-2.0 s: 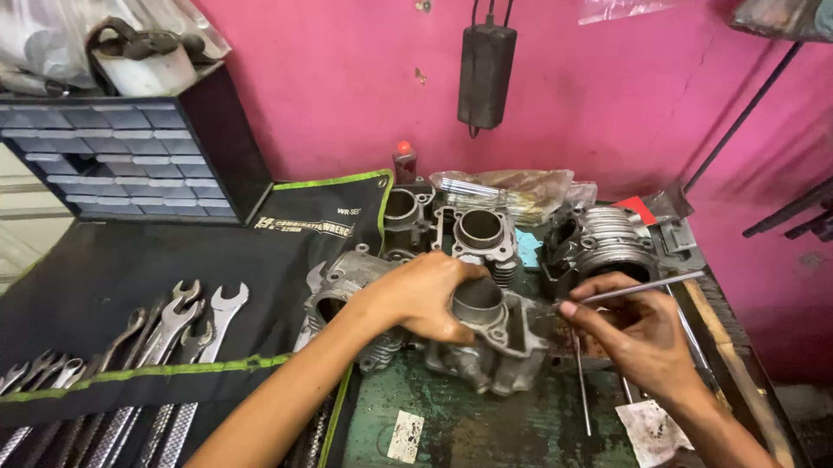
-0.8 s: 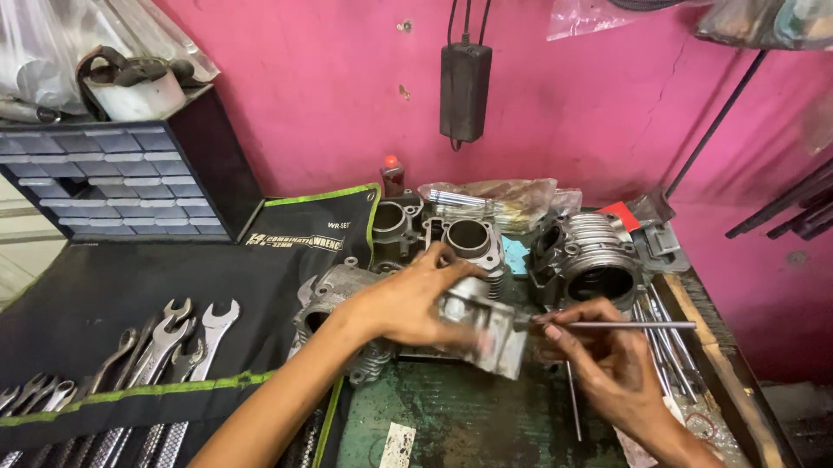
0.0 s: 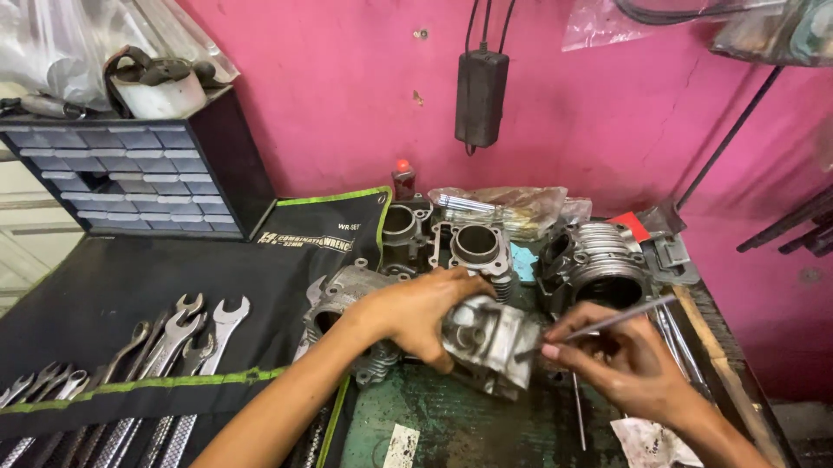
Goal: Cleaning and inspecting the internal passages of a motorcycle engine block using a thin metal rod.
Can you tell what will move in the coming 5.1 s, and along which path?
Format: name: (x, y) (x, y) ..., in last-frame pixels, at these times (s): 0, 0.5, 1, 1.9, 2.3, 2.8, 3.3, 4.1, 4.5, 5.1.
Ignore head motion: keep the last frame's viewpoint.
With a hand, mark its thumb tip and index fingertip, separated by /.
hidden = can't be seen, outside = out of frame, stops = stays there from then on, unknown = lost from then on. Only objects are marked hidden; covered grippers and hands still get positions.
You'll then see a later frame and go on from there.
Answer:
thin metal rod: (599, 325) (595, 308) (606, 286) (631, 320) (596, 338) (597, 343) (587, 349) (578, 363) (593, 349) (620, 325)
left hand: (442, 370)/(490, 295) (430, 345)/(488, 286) (429, 340)/(483, 277) (421, 339)/(482, 278) (424, 343)/(483, 279) (432, 340)/(486, 284) (435, 342)/(487, 282) (435, 343)/(488, 285) (423, 340)/(482, 277) (433, 339)/(484, 281)
right hand: (544, 354)/(547, 347) (537, 345)/(538, 334) (539, 322)/(545, 311) (564, 324)/(571, 322) (547, 345)/(550, 339) (548, 354)/(551, 346) (535, 362)/(538, 354) (532, 377)/(535, 373) (546, 344)/(548, 344) (555, 315)/(554, 305)

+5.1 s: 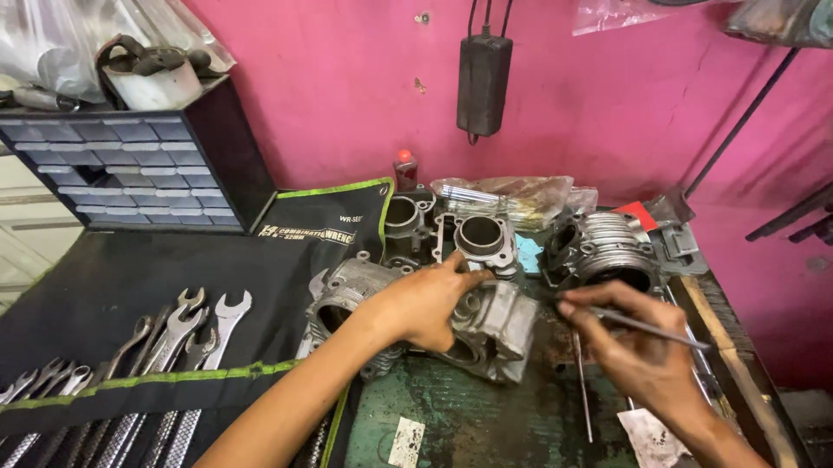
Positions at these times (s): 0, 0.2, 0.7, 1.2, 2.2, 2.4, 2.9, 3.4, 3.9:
grey metal engine cylinder block: (487, 330) (488, 331) (489, 330) (495, 335) (500, 306) (504, 312) (506, 313) (502, 308) (501, 309)
thin metal rod: (630, 321) (624, 312) (624, 313) (632, 315) (630, 328) (619, 329) (646, 341) (638, 334) (635, 323)
left hand: (438, 335)/(490, 275) (427, 336)/(490, 281) (430, 335)/(491, 270) (451, 359)/(483, 266) (492, 333)/(464, 265) (504, 351)/(473, 276) (505, 352)/(470, 283) (506, 336)/(474, 270) (505, 340)/(480, 263)
right hand: (563, 310)/(562, 301) (555, 315)/(556, 310) (560, 316)/(559, 310) (569, 326)/(570, 319) (570, 328)/(563, 319) (557, 330)/(551, 322) (574, 337)/(567, 324) (569, 331)/(563, 320) (569, 322)/(565, 313)

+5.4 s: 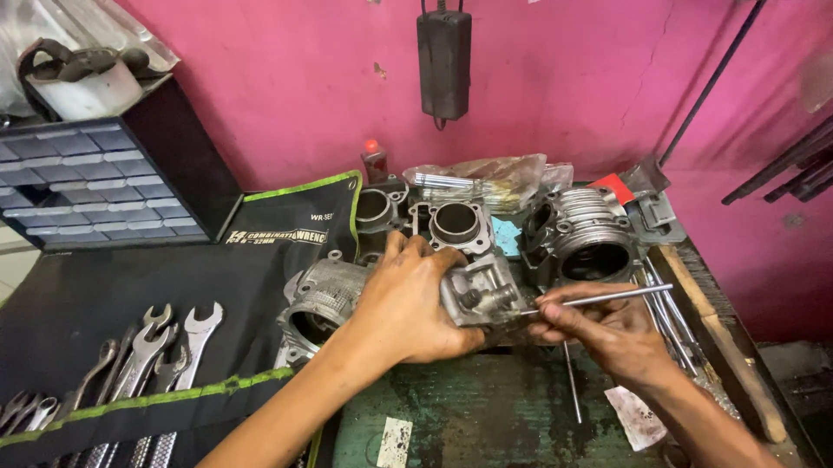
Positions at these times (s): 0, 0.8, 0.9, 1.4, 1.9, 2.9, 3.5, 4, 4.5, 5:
thin metal rod: (592, 299) (602, 300) (613, 296) (605, 308) (601, 309) (596, 304) (600, 303) (602, 308) stops
left hand: (482, 341)/(458, 262) (483, 351)/(468, 265) (482, 350)/(467, 262) (480, 348)/(467, 260) (481, 340)/(460, 259) (470, 330)/(457, 255) (475, 341)/(466, 261) (471, 344)/(463, 262) (470, 343)/(467, 266) (469, 353)/(475, 265)
right hand: (547, 314)/(539, 303) (551, 321)/(542, 311) (552, 308)/(544, 295) (546, 329)/(535, 319) (539, 320)/(528, 306) (543, 313)/(524, 308) (536, 313)/(536, 301) (539, 315)/(543, 312) (538, 320)/(539, 311) (541, 320)/(546, 316)

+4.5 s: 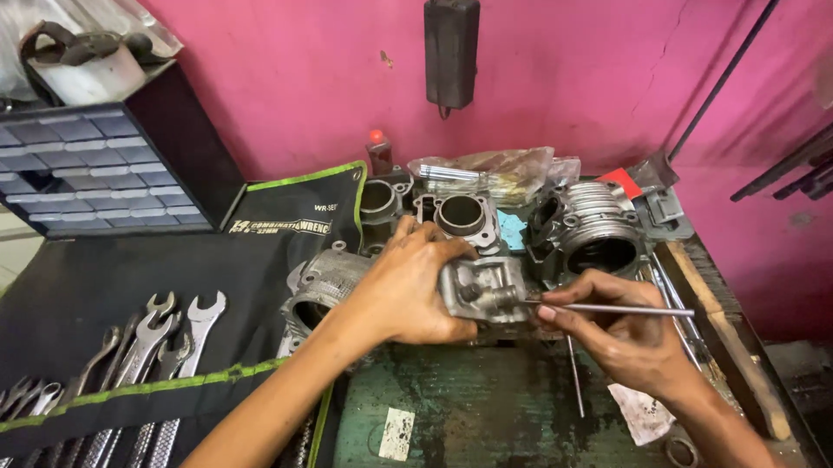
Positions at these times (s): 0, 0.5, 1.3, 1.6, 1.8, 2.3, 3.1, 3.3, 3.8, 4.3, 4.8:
grey metal engine cylinder block: (479, 296) (482, 302) (481, 303) (479, 301) (480, 302) (480, 301) (480, 300) (480, 299) (481, 299) (485, 305) (488, 312)
thin metal rod: (608, 308) (611, 307) (605, 315) (605, 318) (608, 324) (608, 316) (603, 312) (603, 315) (607, 311) (614, 314) (608, 286)
left hand: (475, 336)/(472, 259) (473, 346)/(481, 258) (470, 347)/(478, 265) (472, 344)/(476, 261) (472, 345)/(476, 264) (474, 344)/(477, 264) (474, 339)/(476, 260) (470, 341)/(474, 261) (476, 343)/(477, 261) (472, 350)/(481, 267) (478, 356)/(491, 278)
right hand: (544, 314)/(545, 306) (547, 315)/(552, 311) (543, 328)/(544, 318) (545, 332)/(552, 331) (543, 336)/(544, 328) (544, 327)/(559, 332) (546, 322)/(546, 316) (546, 329)/(547, 322) (545, 322)/(550, 318) (548, 320)/(562, 325) (559, 311)/(549, 303)

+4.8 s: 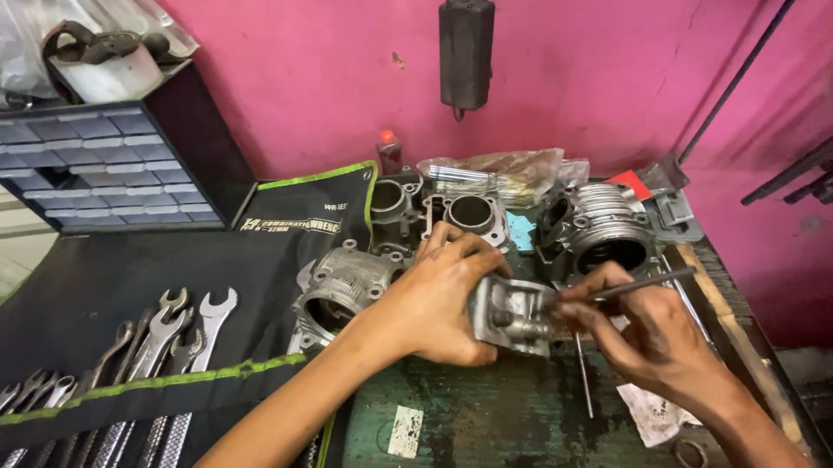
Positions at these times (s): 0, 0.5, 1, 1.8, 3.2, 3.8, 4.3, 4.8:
grey metal engine cylinder block: (501, 313) (501, 317) (501, 318) (512, 327) (501, 339) (484, 334) stops
thin metal rod: (622, 289) (614, 289) (627, 281) (631, 331) (631, 323) (614, 306) (609, 331) (620, 319)
left hand: (491, 357)/(505, 279) (487, 356)/(507, 280) (491, 362)/(507, 280) (500, 381)/(522, 282) (482, 401)/(485, 284) (472, 395)/(444, 280) stops
right hand: (573, 313)/(562, 306) (566, 325)/(564, 319) (581, 300)/(579, 292) (564, 333)/(575, 326) (563, 318)/(576, 313) (543, 306)/(558, 306) (544, 317)/(553, 316) (555, 326)/(556, 309)

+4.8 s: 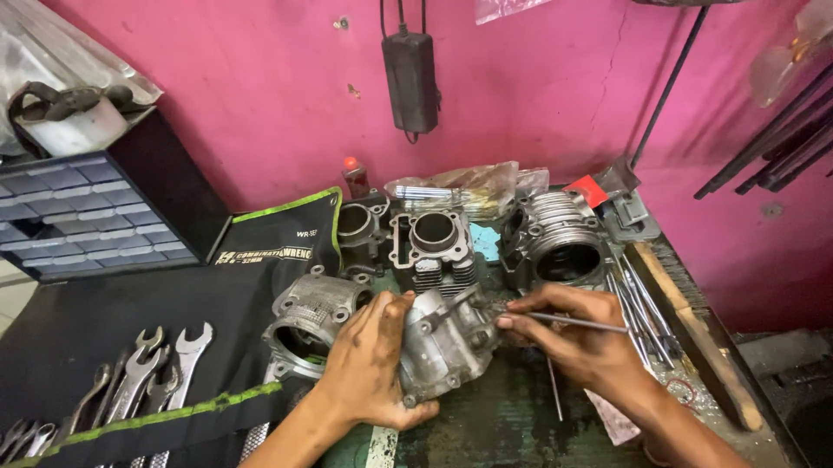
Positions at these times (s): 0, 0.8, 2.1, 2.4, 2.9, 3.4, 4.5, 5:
thin metal rod: (562, 319) (562, 349) (567, 317) (556, 297) (558, 291) (540, 285) (526, 306) (541, 297)
right hand: (504, 331)/(505, 314) (507, 338)/(501, 332) (527, 313)/(522, 292) (518, 309)/(512, 296) (528, 307)/(521, 302) (515, 304)/(508, 294) (511, 324)/(508, 325) (517, 314)/(507, 300)

